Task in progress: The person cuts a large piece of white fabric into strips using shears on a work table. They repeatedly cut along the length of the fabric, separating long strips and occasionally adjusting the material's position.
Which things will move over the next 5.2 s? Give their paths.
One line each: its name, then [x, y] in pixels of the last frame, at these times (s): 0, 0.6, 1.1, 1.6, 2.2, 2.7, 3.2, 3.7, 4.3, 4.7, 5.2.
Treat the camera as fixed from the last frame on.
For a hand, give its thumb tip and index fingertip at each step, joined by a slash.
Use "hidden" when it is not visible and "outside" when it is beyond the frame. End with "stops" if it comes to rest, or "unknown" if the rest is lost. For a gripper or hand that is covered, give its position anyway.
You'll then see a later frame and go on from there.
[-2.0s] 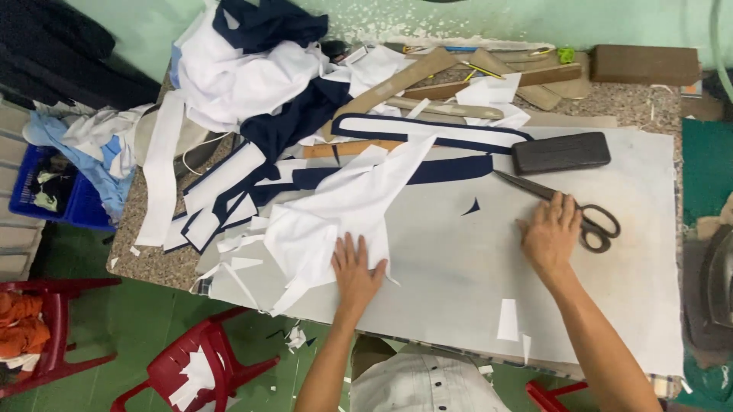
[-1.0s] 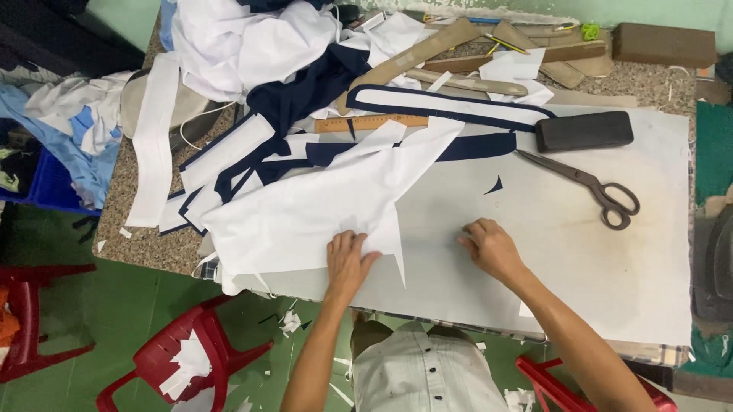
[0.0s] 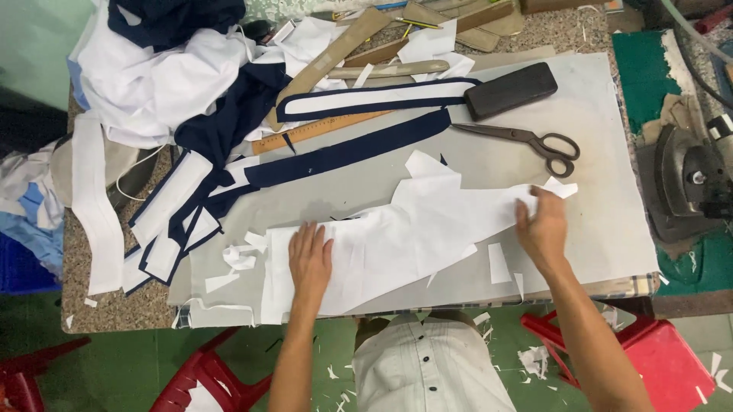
large white fabric piece: [395, 240] [413, 265] [418, 275] [427, 260] [442, 253] [430, 199] stops
narrow white fabric offcut: [309, 41] [309, 41] [309, 41] [309, 41] [309, 41] [309, 41] [309, 41] [309, 41] [309, 41] [309, 41] [292, 6]
small navy fabric sliver: hidden [354, 229] [289, 226] [259, 240] stops
small rectangular white scrap: [498, 263] [498, 263] [498, 263] [498, 263] [518, 259] [532, 256] [693, 284] stops
left hand: [329, 239]/[322, 228] [324, 308]/[317, 316] [299, 228]/[280, 218] [401, 308]/[387, 308] [313, 223]/[312, 226] [332, 271]/[309, 256] [353, 251]/[327, 231] [335, 282]/[296, 273] [367, 221]/[342, 194] [307, 69]/[300, 36] outside
right hand: [520, 202]/[533, 187] [511, 258]/[506, 248] [522, 268]/[525, 266] [543, 219]/[548, 216] [563, 166]/[559, 167] [522, 291]/[523, 268] [505, 237]/[515, 209] [505, 244]/[515, 214] [425, 208]/[431, 181] [390, 191]/[395, 171] [390, 190]/[395, 172]

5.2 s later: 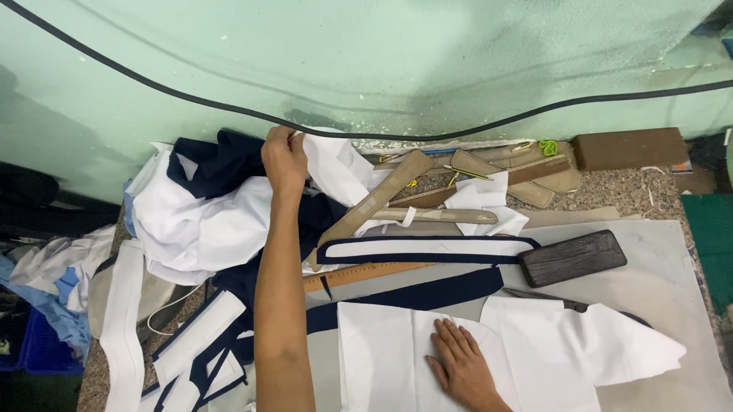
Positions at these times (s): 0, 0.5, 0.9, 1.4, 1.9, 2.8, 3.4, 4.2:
large white fabric piece: [487, 355] [487, 355] [487, 355] [487, 355] [449, 362] [341, 256] stops
narrow white fabric offcut: [338, 167] [326, 209] [421, 248] [512, 353] [519, 356] outside outside outside
left hand: [296, 134]/[297, 135] [306, 196]/[308, 198] [249, 159]/[254, 157] [427, 370]/[423, 358] [440, 395]/[430, 394] outside [436, 406]/[439, 401] outside
right hand: [426, 359]/[432, 334] [335, 220]/[352, 184] [428, 237]/[442, 208] [570, 407]/[582, 381] [569, 382]/[569, 379] outside outside outside

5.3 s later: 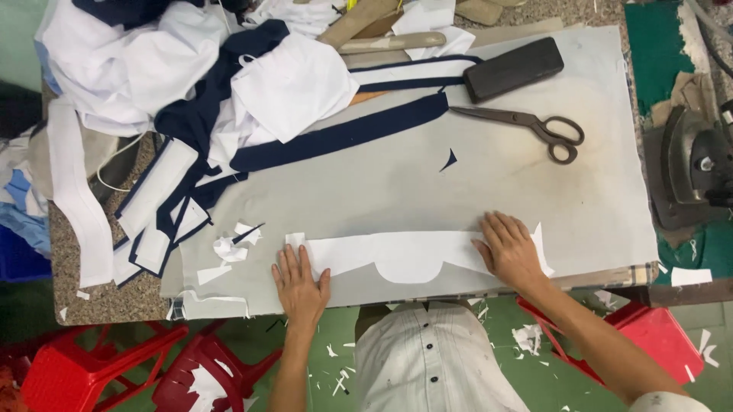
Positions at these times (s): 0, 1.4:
navy collar strip with one white face: [338, 137] [395, 244]
left hand: [326, 268]/[301, 246] [320, 246]/[315, 243]
right hand: [476, 242]/[480, 221] [489, 242]/[497, 225]

